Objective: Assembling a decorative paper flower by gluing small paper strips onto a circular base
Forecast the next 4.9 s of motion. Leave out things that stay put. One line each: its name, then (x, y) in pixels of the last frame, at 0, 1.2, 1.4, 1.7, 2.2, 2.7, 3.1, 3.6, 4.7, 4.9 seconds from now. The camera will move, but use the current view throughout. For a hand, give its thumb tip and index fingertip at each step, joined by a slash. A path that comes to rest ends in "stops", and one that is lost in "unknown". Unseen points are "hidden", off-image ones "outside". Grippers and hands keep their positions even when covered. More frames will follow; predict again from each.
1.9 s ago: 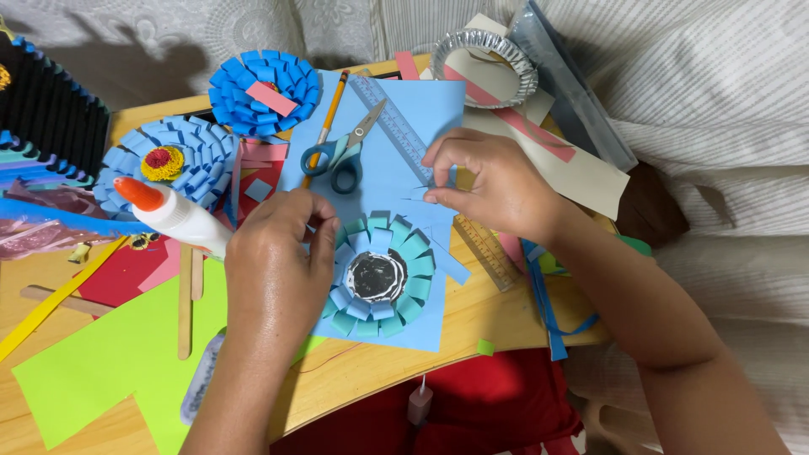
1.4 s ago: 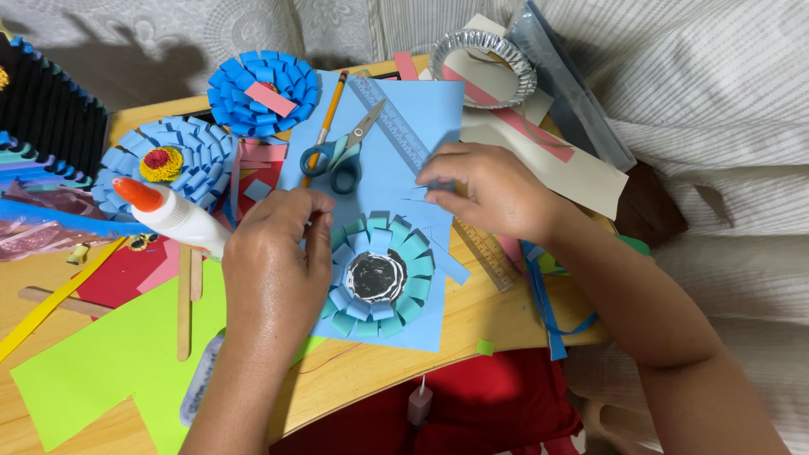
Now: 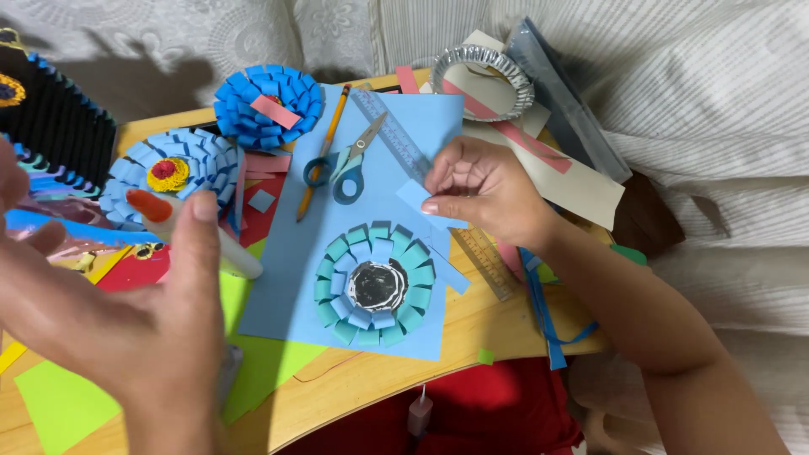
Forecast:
white glue bottle with orange tip: (222, 248) (181, 185) (186, 175) (239, 182) (247, 163) (212, 183) (247, 184) (250, 182) stops
small light blue paper strip: (425, 203) (422, 194) (420, 193) (416, 190) (412, 190) (397, 221) (391, 240) stops
left hand: (195, 186)/(22, 160) (224, 201)/(198, 174) (203, 177)/(210, 162) (264, 210)/(258, 161) (261, 212)/(207, 172) (220, 181)/(198, 161) (284, 201)/(217, 173) (288, 202)/(210, 167) (294, 202)/(214, 167) (295, 202)/(217, 171)
right hand: (423, 212)/(440, 185) (428, 195)/(421, 183) (426, 199)/(418, 183) (424, 204)/(415, 180) (422, 210)/(414, 183) (409, 238)/(399, 218) (409, 254)/(389, 236) stops

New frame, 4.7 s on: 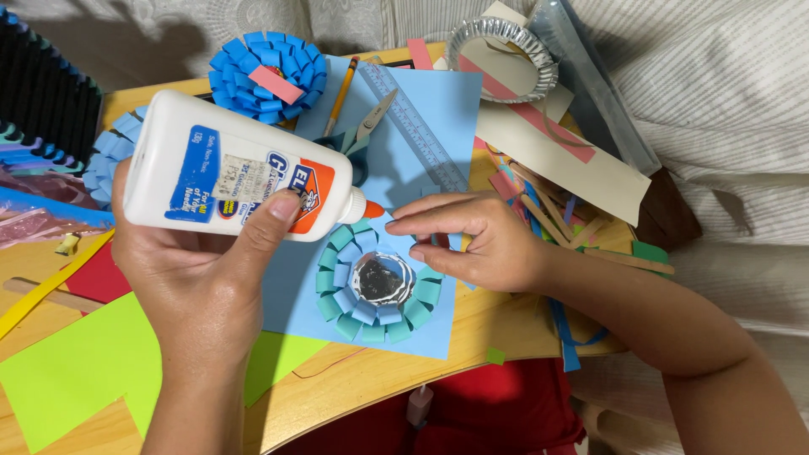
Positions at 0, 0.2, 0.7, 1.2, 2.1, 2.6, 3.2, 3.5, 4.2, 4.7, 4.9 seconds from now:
white glue bottle with orange tip: (243, 171) (241, 171) (240, 172) (250, 189) (229, 176) (226, 173) (248, 187) stops
small light blue paper strip: (397, 234) (396, 234) (399, 230) (409, 208) (417, 190) (415, 191) (406, 191) (410, 193) (422, 217) (421, 231) (419, 230)
left hand: (289, 195)/(197, 152) (289, 195)/(200, 157) (287, 195)/(195, 157) (257, 199)/(216, 139) (227, 209)/(270, 198) (261, 217)/(279, 214) (375, 215)/(391, 213) (416, 221)/(423, 215) (424, 250)/(421, 239) (420, 247)/(410, 249) (416, 246)/(409, 248)
right hand: (413, 253)/(392, 230) (413, 252)/(392, 230) (417, 244)/(396, 223) (422, 225)/(415, 211) (429, 201)/(416, 178) (433, 192)/(415, 179) (432, 205)/(410, 179) (435, 209)/(420, 183) (430, 225)/(422, 207) (431, 236)/(418, 213) (429, 236)/(417, 214)

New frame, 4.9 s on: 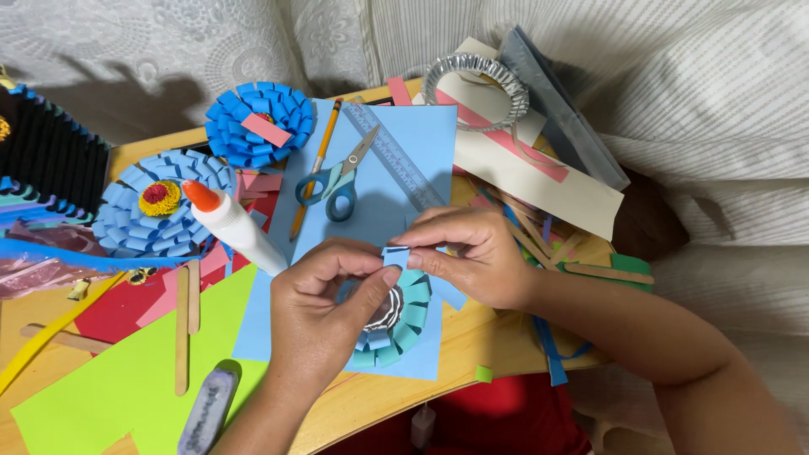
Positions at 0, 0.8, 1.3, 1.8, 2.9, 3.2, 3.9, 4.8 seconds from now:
left hand: (393, 271)/(386, 274) (394, 272)/(386, 274) (389, 267)/(379, 257) (384, 262)/(384, 264) (385, 264)/(386, 266) (386, 264)/(386, 268) (389, 269)/(389, 271) (404, 287)/(392, 251)
right hand: (406, 261)/(393, 242) (403, 262)/(394, 246) (402, 260)/(394, 252) (401, 264)/(393, 252) (401, 265)/(403, 261) (401, 265)/(406, 263) (401, 269)/(405, 266) (408, 250)/(405, 243)

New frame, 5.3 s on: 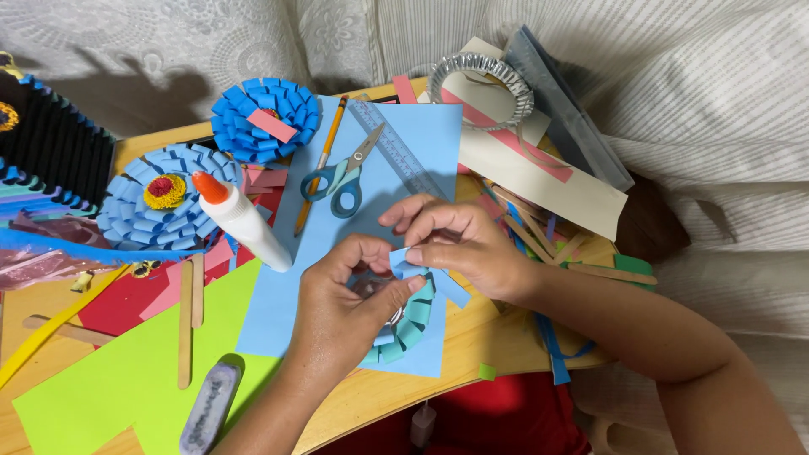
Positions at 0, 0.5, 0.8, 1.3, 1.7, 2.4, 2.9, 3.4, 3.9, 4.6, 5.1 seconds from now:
small light blue paper strip: (404, 262) (406, 258) (405, 260) (398, 253) (396, 254) (403, 241) (382, 238) (399, 254) (405, 241) (429, 227) (402, 248)
left hand: (419, 280)/(390, 271) (419, 280)/(390, 273) (418, 279)/(384, 280) (391, 258)/(389, 274) (389, 258)/(388, 277) (400, 264)/(403, 252) (378, 247)/(374, 233) (403, 265)/(397, 247) (402, 260)/(393, 231) (460, 304)/(415, 219) (402, 264)/(400, 236)
right hand: (409, 258)/(411, 252) (412, 253)/(412, 248) (411, 257)/(411, 251) (406, 260)/(408, 252) (405, 261)/(406, 255) (407, 234)/(387, 234) (405, 262)/(401, 238) (409, 255)/(410, 239) (413, 245)/(419, 241) (429, 231)/(430, 225) (415, 243)/(416, 241)

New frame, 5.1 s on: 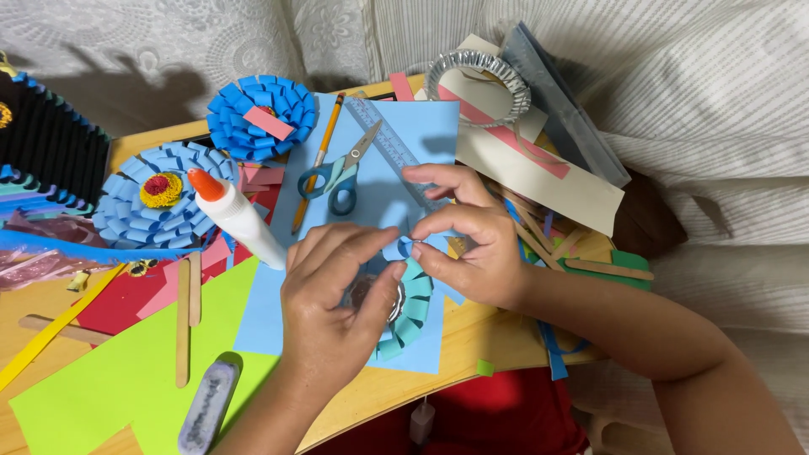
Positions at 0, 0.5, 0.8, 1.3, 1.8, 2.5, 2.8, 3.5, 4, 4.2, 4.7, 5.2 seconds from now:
small light blue paper strip: (399, 248) (410, 248) (391, 238) (374, 224) (381, 248) (380, 277) (380, 282) (381, 277) (378, 280) stops
teal and light blue paper flower: (396, 303) (396, 303) (396, 303) (396, 303) (396, 303) (375, 316) (376, 316) (376, 317) (373, 324) (373, 329) stops
left hand: (399, 264)/(397, 235) (399, 259)/(403, 246) (382, 253)/(385, 234) (365, 242)/(368, 228) (371, 259)/(378, 245) (371, 284)/(384, 273) (372, 286)/(381, 278) (371, 287)/(378, 269) (195, 307)/(154, 328) (196, 308)/(172, 332) (178, 319)/(169, 290) (172, 323)/(175, 312)
right hand: (413, 242)/(413, 240) (417, 240)/(410, 238) (401, 245)/(406, 234) (396, 249)/(385, 215) (408, 292)/(375, 200) (404, 269)/(362, 206) (400, 287)/(363, 211) (389, 284)/(359, 231) (391, 281)/(360, 236) (390, 282)/(361, 238) (386, 291)/(357, 245) (389, 286)/(356, 247)

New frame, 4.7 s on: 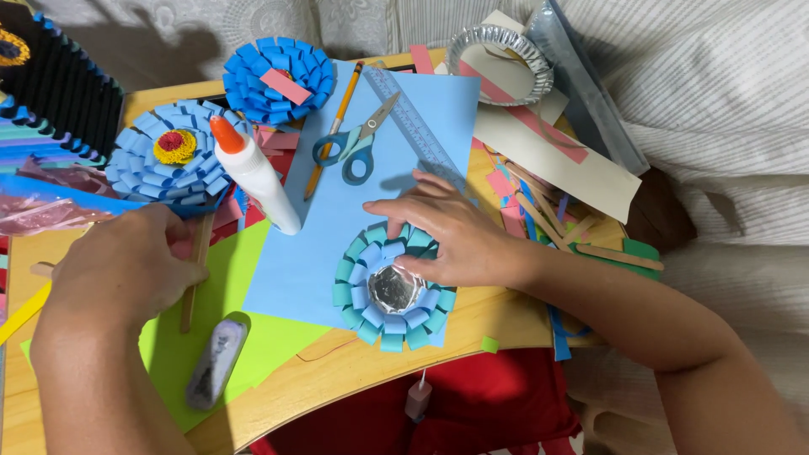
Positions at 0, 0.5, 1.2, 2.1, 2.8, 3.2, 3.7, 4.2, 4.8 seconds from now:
wooden craft stick: (196, 274) (190, 274) (182, 274) (318, 235) (358, 244) (361, 245) (362, 247) (313, 232) (364, 246)
left hand: (189, 274)/(180, 246) (184, 277)/(186, 268) (172, 272)/(177, 272) (332, 263)/(350, 260) (379, 255)/(382, 260) (377, 259)/(382, 258) (376, 261)/(383, 257) (354, 240)/(356, 247) (383, 259)/(385, 258)
right hand: (396, 260)/(371, 211) (400, 256)/(371, 213) (401, 252)/(372, 207) (401, 252)/(371, 207) (401, 253)/(369, 204) (401, 253)/(371, 205) (411, 233)/(380, 206) (406, 231)/(382, 202) (399, 239)/(380, 207)

